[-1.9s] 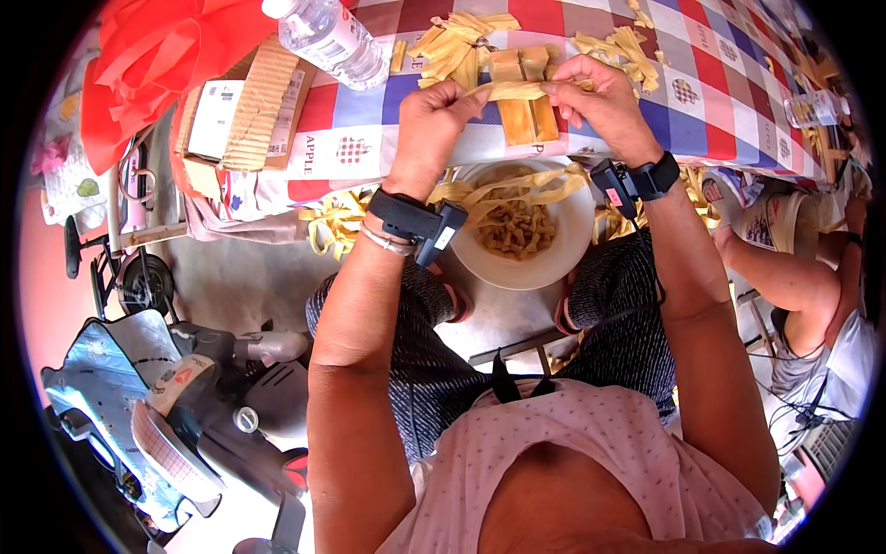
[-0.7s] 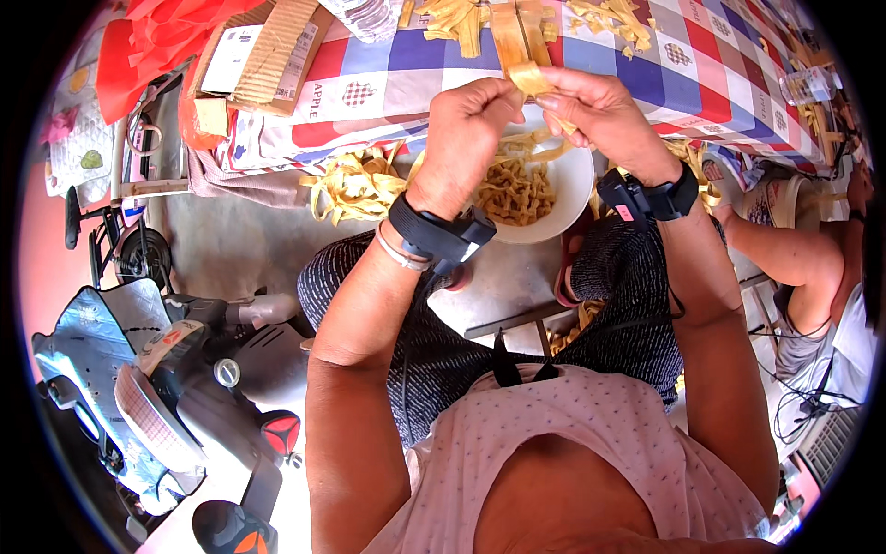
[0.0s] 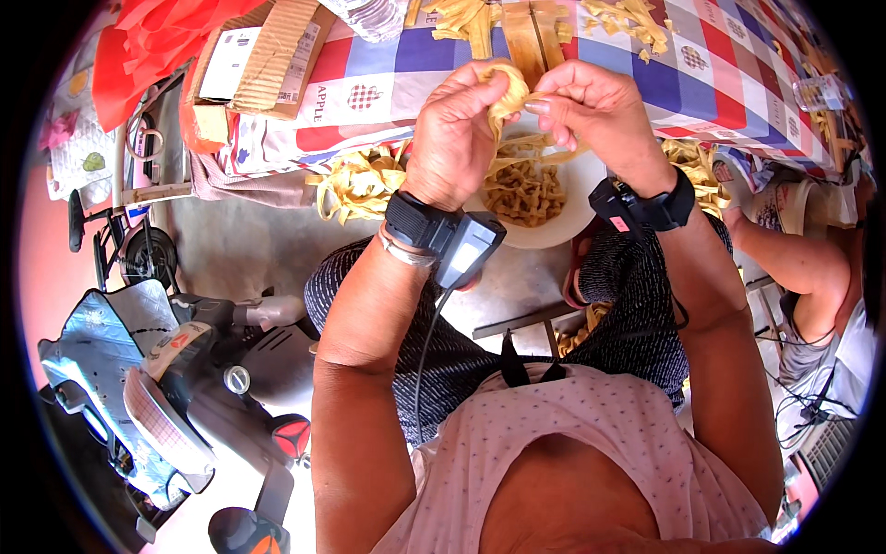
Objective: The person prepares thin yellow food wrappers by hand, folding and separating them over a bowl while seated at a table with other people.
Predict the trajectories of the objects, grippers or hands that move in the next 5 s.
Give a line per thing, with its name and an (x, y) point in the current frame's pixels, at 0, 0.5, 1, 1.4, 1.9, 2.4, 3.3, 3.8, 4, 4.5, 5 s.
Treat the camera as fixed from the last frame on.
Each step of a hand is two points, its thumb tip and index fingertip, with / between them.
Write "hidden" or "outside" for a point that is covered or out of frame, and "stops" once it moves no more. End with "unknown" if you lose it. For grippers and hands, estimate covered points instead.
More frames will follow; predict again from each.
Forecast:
long yellow tofu skin strip: (508, 94) (526, 107) (524, 101) (527, 106) (525, 111) (530, 115) (485, 156) (491, 158) (492, 154) (532, 116) (539, 114)
left hand: (501, 79)/(511, 73) (529, 113)/(517, 103) (526, 110)/(523, 94) (521, 109)/(522, 100) (518, 105)/(533, 96) (500, 100)/(517, 116) (498, 99)/(512, 102) (495, 108)/(503, 107) (493, 107)/(501, 115) (501, 125)/(509, 132) (502, 120)/(504, 128)
right hand: (542, 102)/(534, 91) (547, 113)/(532, 80) (553, 99)/(556, 95) (546, 123)/(556, 118) (521, 123)/(544, 127) (554, 86)/(553, 118) (518, 100)/(521, 95) (521, 91)/(543, 124) (538, 85)/(553, 119) (526, 135)/(525, 109) (528, 122)/(533, 110)

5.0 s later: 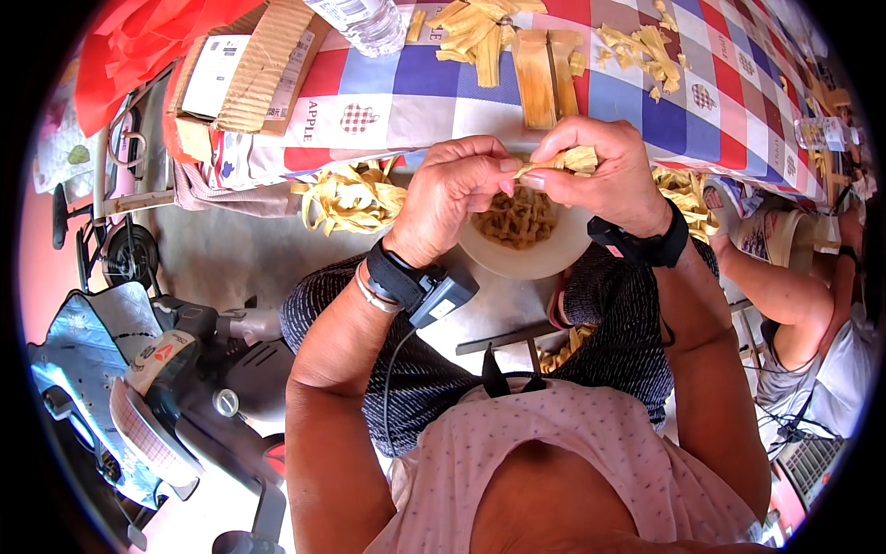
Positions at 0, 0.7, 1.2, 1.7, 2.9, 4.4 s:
long yellow tofu skin strip: (548, 163) (540, 71) (536, 82) (529, 184) (511, 114) (529, 149)
left hand: (508, 166)/(509, 175) (501, 75)/(496, 89) (503, 91)/(490, 98) (544, 167)/(544, 169) (509, 108)/(514, 104) (520, 145)/(527, 139)
right hand: (537, 172)/(543, 160) (580, 68)/(583, 67) (568, 77)/(576, 79) (532, 131)/(550, 138) (547, 133)/(540, 117) (538, 152)/(561, 164)

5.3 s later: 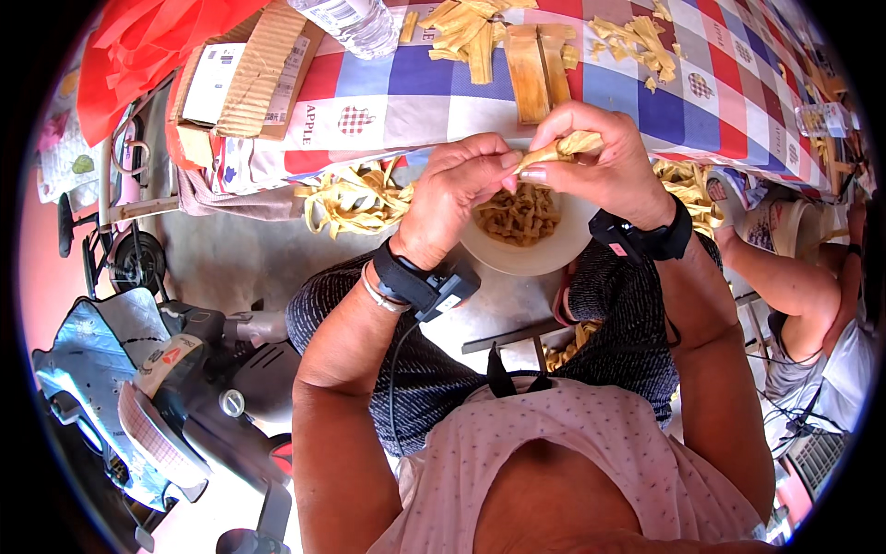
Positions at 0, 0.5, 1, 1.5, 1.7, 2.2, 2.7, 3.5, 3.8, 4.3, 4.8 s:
long yellow tofu skin strip: (543, 154) (534, 143) (529, 148) (535, 148) (522, 153) (529, 65) (529, 79) (519, 132) (529, 118) (498, 122) (519, 148)
left hand: (509, 157)/(513, 173) (513, 154)/(520, 169) (505, 152)/(509, 174) (502, 150)/(503, 172) (495, 147)/(498, 169) (492, 63)/(488, 84) (497, 87)/(480, 104) (506, 141)/(505, 139) (528, 141)/(522, 144) (497, 115)/(496, 114) (516, 152)/(514, 133)
right hand: (536, 172)/(540, 150) (530, 153)/(532, 138) (542, 128)/(551, 148) (531, 166)/(532, 145) (541, 162)/(545, 145) (573, 67)/(576, 67) (566, 83)/(573, 83) (561, 126)/(545, 135) (550, 138)/(524, 116) (524, 150)/(512, 113) (536, 145)/(517, 131)

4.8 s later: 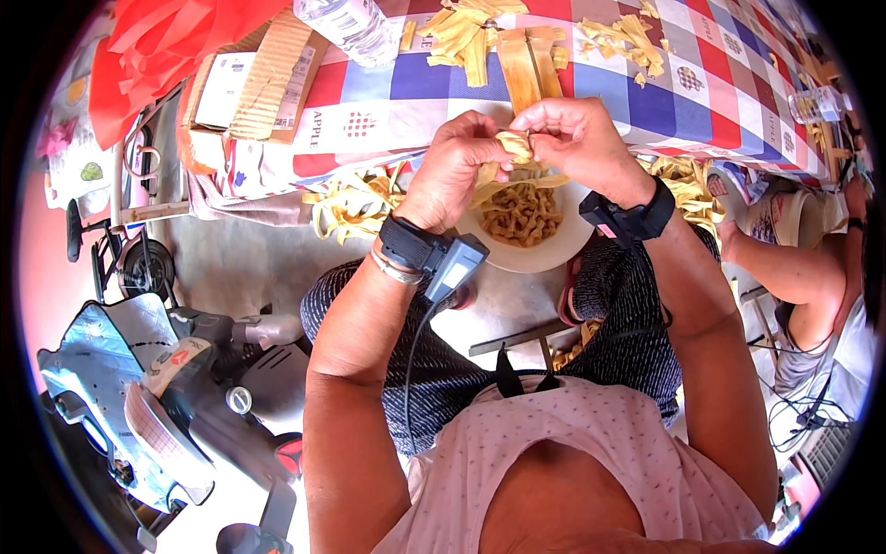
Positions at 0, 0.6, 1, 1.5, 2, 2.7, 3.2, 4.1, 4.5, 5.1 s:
long yellow tofu skin strip: (514, 144) (511, 123) (507, 120) (506, 131) (514, 157) (515, 152) (509, 158) (522, 72) (508, 104) (511, 125)
left hand: (511, 147)/(509, 130) (506, 135)/(501, 119) (509, 137)/(508, 120) (501, 128)/(506, 120) (504, 140)/(516, 148) (482, 145)/(489, 150) (481, 151)/(489, 164) (488, 80)/(480, 94) (482, 108)/(483, 121) (489, 115)/(491, 125)
right hand: (530, 140)/(511, 128) (530, 123)/(522, 108) (533, 128)/(534, 124) (512, 150)/(531, 136) (524, 133)/(544, 163) (529, 155)/(528, 128) (530, 163)/(534, 150) (558, 74)/(562, 72) (559, 93)/(569, 96) (534, 118)/(517, 125)

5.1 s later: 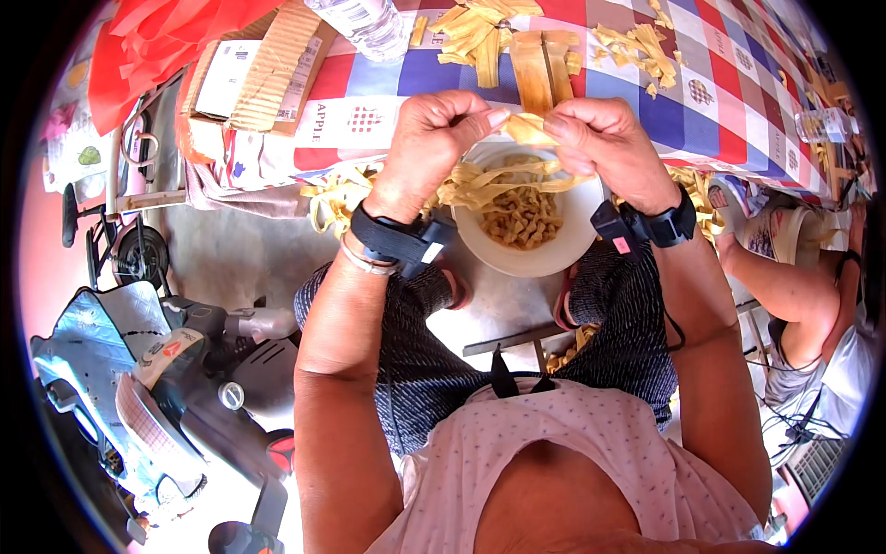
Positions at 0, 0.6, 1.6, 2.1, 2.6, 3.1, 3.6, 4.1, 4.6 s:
long yellow tofu skin strip: (523, 129) (503, 100) (526, 128) (535, 131) (531, 129) (529, 147) (540, 148) (543, 130) (525, 131)
left hand: (501, 117)/(501, 127) (517, 113)/(502, 116) (523, 140)/(517, 124) (532, 144)/(533, 125) (516, 128)/(526, 122) (496, 141)/(504, 155) (513, 149)/(517, 164) (522, 145)/(530, 156) (516, 138)/(524, 162)
right hand: (547, 124)/(529, 129) (536, 149)/(511, 99) (539, 138)/(531, 103) (561, 126)/(558, 125) (530, 143)/(556, 151) (553, 137)/(565, 143) (528, 163)/(535, 146) (531, 149)/(535, 137) (546, 152)/(550, 143)

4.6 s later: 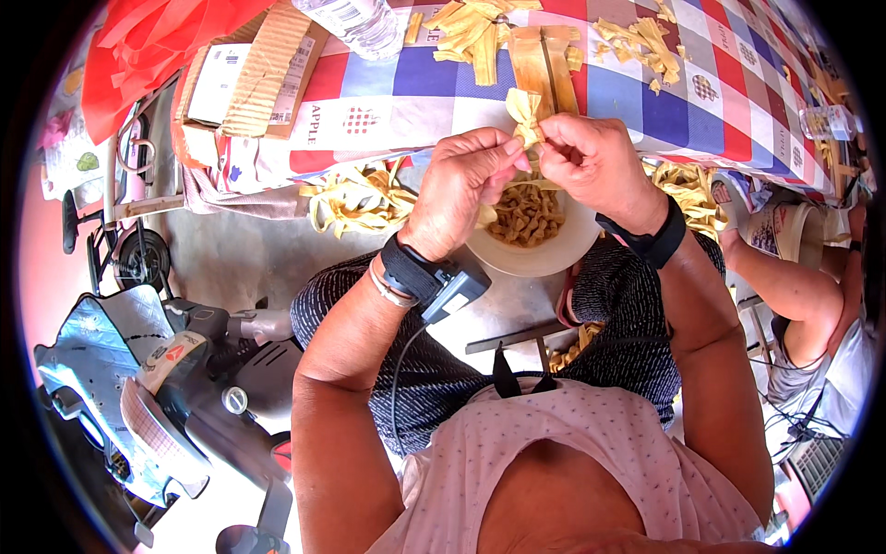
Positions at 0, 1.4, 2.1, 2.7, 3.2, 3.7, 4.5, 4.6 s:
long yellow tofu skin strip: (526, 132) (532, 107) (538, 74) (532, 100) (545, 162) (536, 144) (491, 130) (491, 130)
left hand: (517, 139)/(525, 164) (501, 110)/(501, 121) (514, 78)/(504, 88) (505, 101)/(502, 115) (547, 178)/(546, 174) (519, 139)/(523, 139) (488, 107)/(493, 104) (485, 105)/(491, 101)
right hand: (548, 153)/(551, 144) (574, 100)/(575, 95) (571, 71)/(575, 70) (570, 99)/(580, 97) (562, 105)/(578, 104) (564, 144)/(539, 157) (515, 143)/(518, 121) (519, 138)/(522, 127)

